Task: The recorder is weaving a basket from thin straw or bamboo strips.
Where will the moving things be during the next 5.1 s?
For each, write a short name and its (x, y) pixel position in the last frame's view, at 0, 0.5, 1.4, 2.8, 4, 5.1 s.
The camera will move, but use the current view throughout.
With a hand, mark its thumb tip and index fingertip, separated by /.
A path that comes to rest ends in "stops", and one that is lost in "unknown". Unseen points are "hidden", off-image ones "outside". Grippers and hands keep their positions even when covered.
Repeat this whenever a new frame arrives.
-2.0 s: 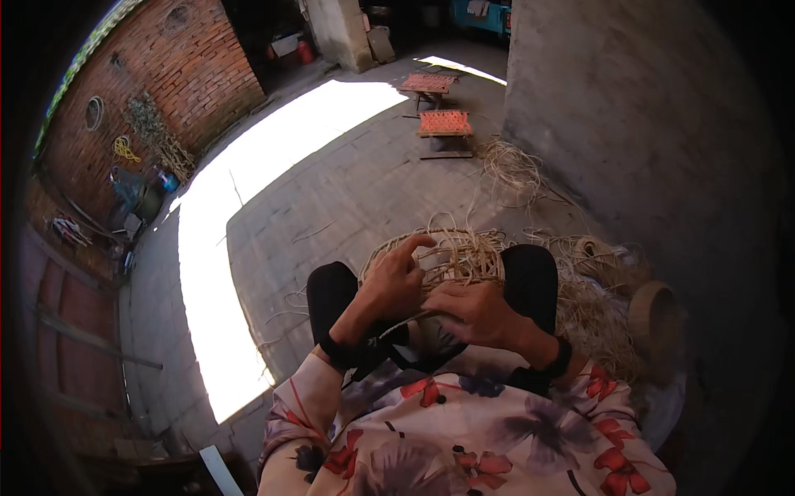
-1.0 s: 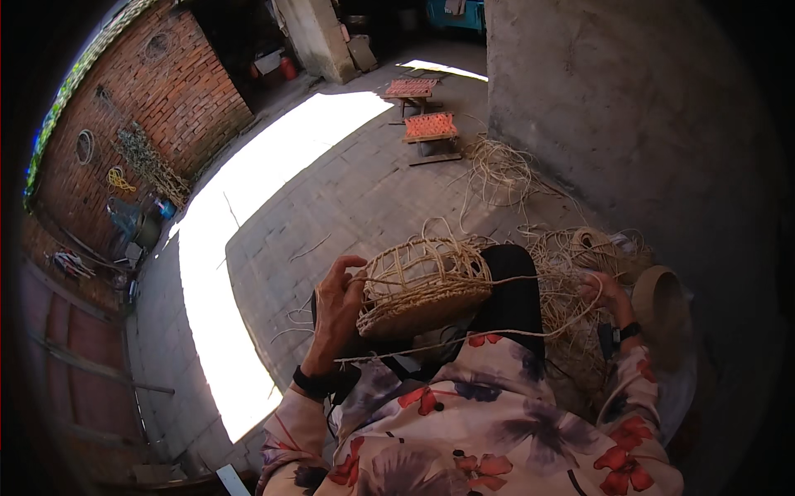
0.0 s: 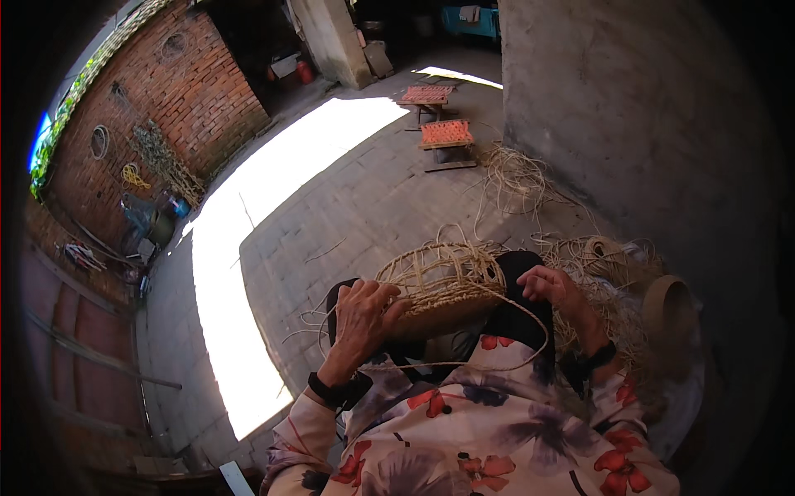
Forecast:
long straw weaving strand: (528, 316) (343, 313) (307, 354) (353, 306) (336, 312) (448, 301)
left hand: (397, 304)/(389, 301) (236, 349)/(231, 352) (235, 386)/(232, 386) (441, 294)/(436, 293) (404, 288)/(402, 280) (430, 312)/(442, 308)
right hand: (529, 284)/(522, 279) (575, 261)/(580, 249) (541, 278)/(548, 261) (482, 296)/(464, 280) (456, 292)/(442, 285) (489, 272)/(492, 267)

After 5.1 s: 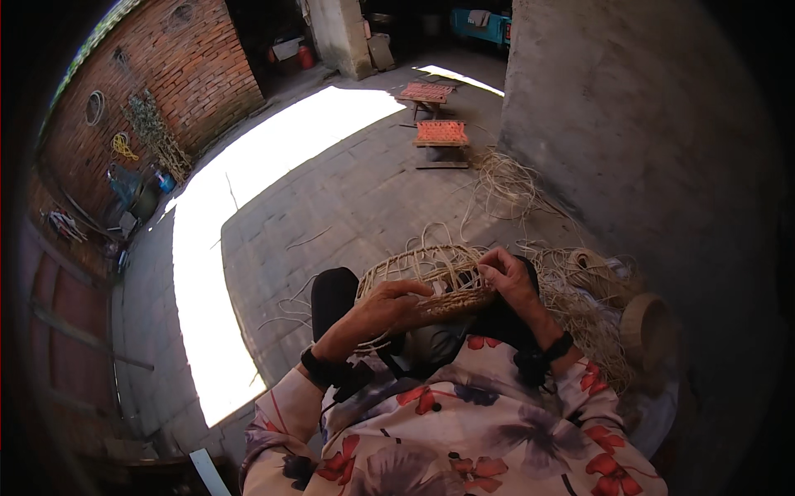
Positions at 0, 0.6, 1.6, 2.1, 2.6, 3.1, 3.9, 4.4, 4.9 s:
long straw weaving strand: (435, 299) (404, 354) (445, 344) (398, 353) (420, 341) (323, 348) (438, 351) (448, 356) (346, 316)
left hand: (418, 308)/(430, 305) (406, 291)/(416, 273) (410, 297)/(425, 262) (357, 292)/(356, 270) (404, 316)/(419, 276) (418, 297)/(432, 263) (289, 317)/(277, 304) (389, 310)/(382, 308) (281, 312)/(276, 306)
right hand: (478, 273)/(480, 268) (428, 318)/(412, 280) (444, 290)/(449, 284) (402, 301)/(394, 293) (433, 290)/(440, 288) (431, 296)/(438, 292) (514, 273)/(512, 279) (485, 304)/(480, 316) (535, 272)/(530, 285)

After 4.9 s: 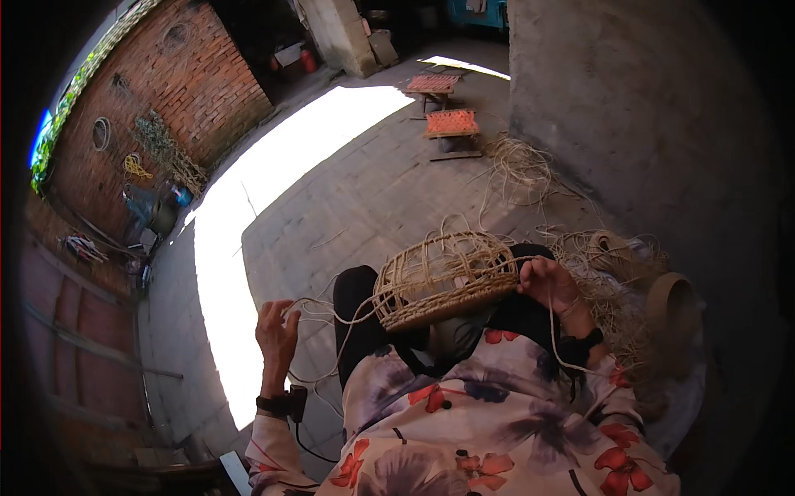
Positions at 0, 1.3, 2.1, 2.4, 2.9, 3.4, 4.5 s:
partly woven straw basket: (445, 279) (443, 278) (437, 276) (439, 274) (439, 276) (442, 275) (409, 289)
long straw weaving strand: (360, 316) (316, 328) (420, 297) (429, 301) (442, 297) (460, 287) (435, 272)
left hand: (298, 316)/(293, 310) (397, 307)/(393, 301) (403, 302)/(407, 283) (409, 308)/(419, 290) (401, 309)/(408, 304) (421, 303)/(428, 304) (433, 360)/(432, 321)
right hand: (549, 261)/(544, 275) (539, 269)/(525, 259) (465, 281)/(452, 268) (466, 295)/(449, 286) (497, 280)/(481, 274) (513, 278)/(497, 268) (454, 271)/(442, 265)

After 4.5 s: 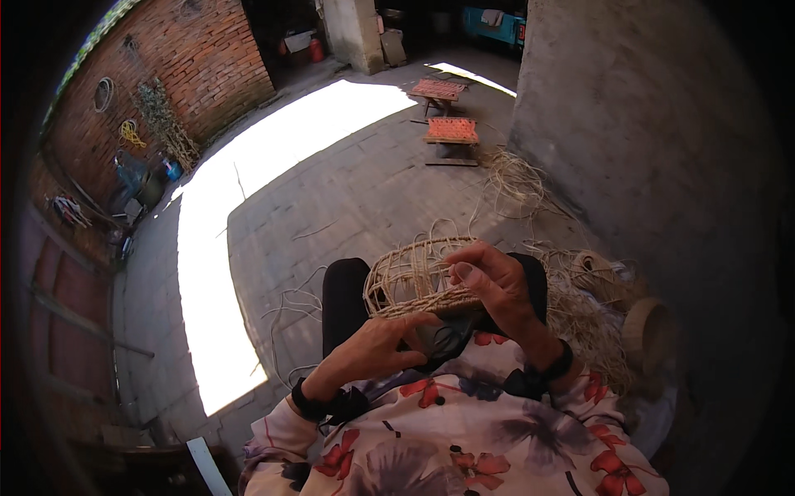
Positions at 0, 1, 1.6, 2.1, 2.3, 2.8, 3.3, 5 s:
long straw weaving strand: (442, 268) (420, 324) (449, 340) (449, 338) (448, 341) (392, 335) (424, 326) (444, 279)
left hand: (428, 355)/(430, 317) (419, 275)/(418, 272) (423, 302)/(439, 260) (420, 288)/(430, 247) (421, 288)/(430, 251) (375, 300)/(372, 275) (404, 298)/(416, 270) (376, 285)/(369, 269)
right hand: (461, 269)/(449, 262) (452, 285)/(447, 275) (450, 280)/(452, 277) (447, 278)/(451, 272) (444, 279)/(448, 274) (416, 299)/(410, 292) (436, 282)/(439, 280) (518, 259)/(522, 260)

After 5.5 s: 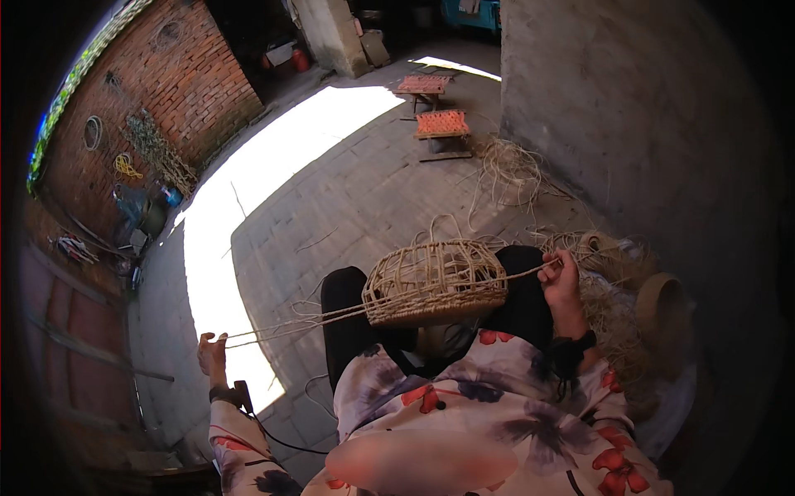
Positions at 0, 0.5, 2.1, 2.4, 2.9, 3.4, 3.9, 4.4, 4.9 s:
long straw weaving strand: (342, 314) (517, 262) (352, 334) (353, 334) (431, 298) (404, 301) (375, 302) (412, 283) (383, 320)
left hand: (222, 335)/(210, 338) (399, 301)/(395, 295) (442, 306)/(441, 281) (442, 314)/(440, 294) (391, 315)/(383, 303) (371, 309)/(369, 307) (362, 308)/(362, 309) (402, 289)/(395, 279) (358, 307)/(354, 295)
right hand: (559, 248)/(556, 252) (556, 249)/(550, 253) (459, 314)/(455, 279) (466, 318)/(459, 291) (499, 294)/(490, 284) (450, 289)/(440, 280) (408, 306)/(405, 297) (424, 294)/(428, 287) (454, 273)/(450, 266)

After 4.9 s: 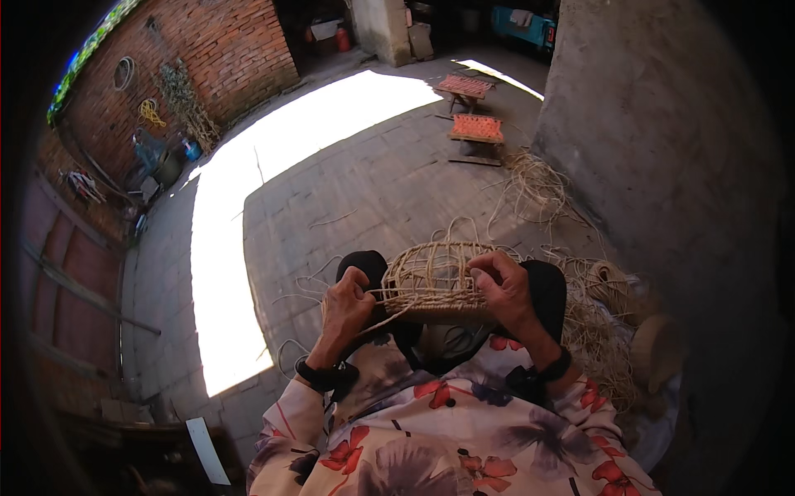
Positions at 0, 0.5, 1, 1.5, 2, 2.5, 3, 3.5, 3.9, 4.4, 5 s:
partly woven straw basket: (441, 283) (442, 282) (439, 282) (445, 283) (452, 277) (467, 271) (466, 271) (466, 271) (466, 271) (459, 266) (449, 269)
long straw weaving strand: (395, 312) (395, 369) (426, 346) (425, 344) (452, 339) (449, 344) (438, 325) (287, 328) (316, 342) (352, 310) (413, 291)
left hand: (369, 296)/(366, 283) (320, 302)/(309, 312) (385, 286)/(383, 288) (390, 289)/(385, 296) (421, 291)/(417, 304) (438, 282)/(433, 295) (274, 286)/(274, 285) (174, 349)/(171, 358) (163, 391)/(154, 390) (434, 302)/(439, 279) (389, 289)/(394, 273)
right hand: (475, 275)/(472, 268) (485, 276)/(481, 271) (488, 277)/(484, 273) (486, 277)/(483, 275) (504, 268)/(503, 270) (475, 320)/(470, 338) (552, 295)/(553, 304) (599, 300)/(601, 302) (582, 282)/(582, 281) (491, 301)/(486, 276) (470, 289)/(460, 274)

